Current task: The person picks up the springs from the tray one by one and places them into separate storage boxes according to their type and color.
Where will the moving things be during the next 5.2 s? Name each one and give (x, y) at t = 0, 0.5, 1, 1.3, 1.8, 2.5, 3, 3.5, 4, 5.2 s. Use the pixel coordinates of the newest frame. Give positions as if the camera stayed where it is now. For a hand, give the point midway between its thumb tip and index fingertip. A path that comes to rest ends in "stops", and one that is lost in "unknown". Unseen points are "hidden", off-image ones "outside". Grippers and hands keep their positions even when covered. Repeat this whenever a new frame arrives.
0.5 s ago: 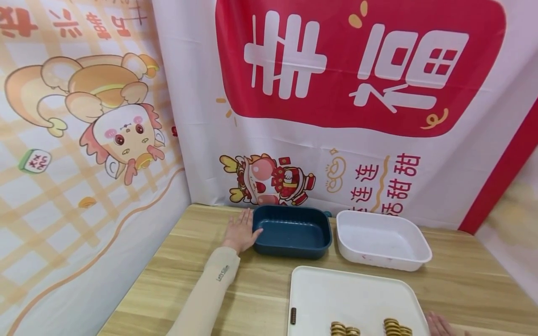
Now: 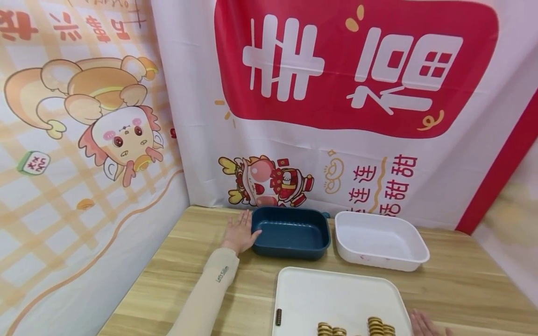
large yellow spring: (388, 330) (388, 330) (388, 330) (388, 330) (388, 330) (388, 330) (388, 330) (386, 319) (388, 320) (360, 273)

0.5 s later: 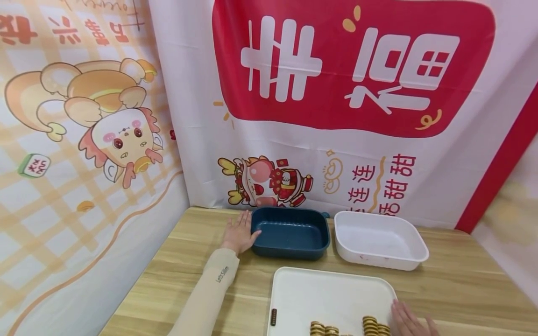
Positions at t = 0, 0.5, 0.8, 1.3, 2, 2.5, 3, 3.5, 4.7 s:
large yellow spring: (383, 330) (383, 330) (383, 330) (383, 330) (383, 330) (383, 330) (383, 317) (385, 319) (358, 272)

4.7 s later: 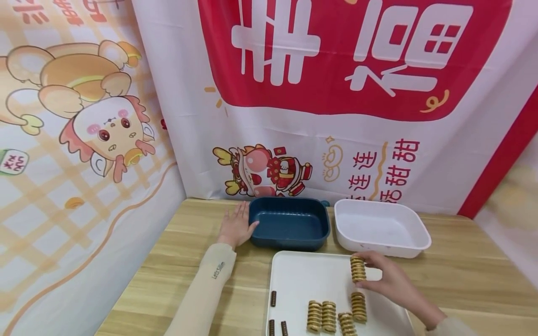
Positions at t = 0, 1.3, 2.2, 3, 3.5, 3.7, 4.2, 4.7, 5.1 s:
large yellow spring: (358, 269) (359, 204) (349, 220) (344, 227) stops
right hand: (349, 269) (354, 204) (342, 221) (339, 229) (344, 227) (347, 224) (344, 240) (344, 285) (342, 304)

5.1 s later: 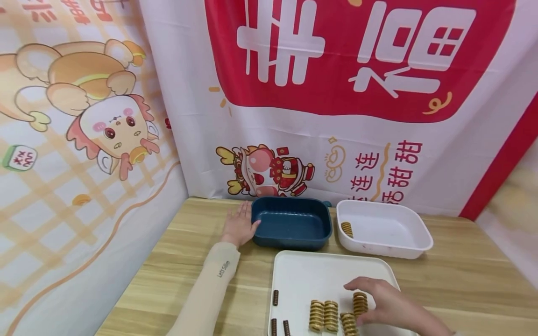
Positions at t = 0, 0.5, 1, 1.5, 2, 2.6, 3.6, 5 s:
large yellow spring: (360, 306) (361, 305) (361, 303) (364, 304) (365, 303) (364, 304) (350, 290) (344, 273)
right hand: (345, 302) (348, 304) (350, 308) (354, 307) (356, 307) (356, 306) (339, 291) (336, 271)

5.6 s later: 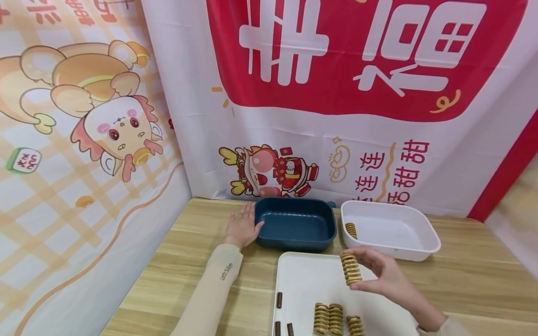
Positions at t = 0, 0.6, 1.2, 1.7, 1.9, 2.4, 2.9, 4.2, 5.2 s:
large yellow spring: (351, 269) (353, 259) (359, 244) (363, 227) (364, 222) (367, 223) (367, 228) (360, 230) (359, 233)
right hand: (342, 267) (344, 258) (351, 242) (354, 227) (354, 222) (358, 223) (357, 229) (352, 232) (343, 240)

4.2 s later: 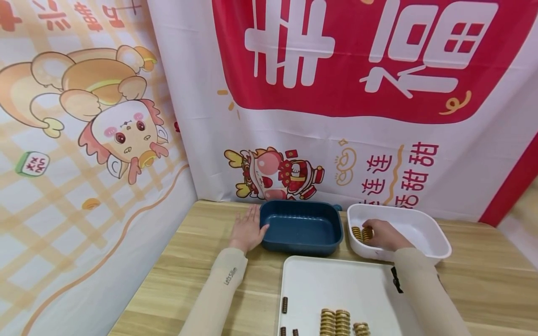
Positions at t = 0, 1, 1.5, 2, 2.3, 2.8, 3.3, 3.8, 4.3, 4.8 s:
large yellow spring: (328, 323) (328, 323) (328, 323) (328, 323) (328, 325) (325, 326) (326, 324) (322, 315) (319, 297) (319, 291)
right hand: (359, 236) (350, 244) (332, 284) (320, 319) (319, 325) (315, 329) (313, 329) (312, 315) (310, 295) (312, 290)

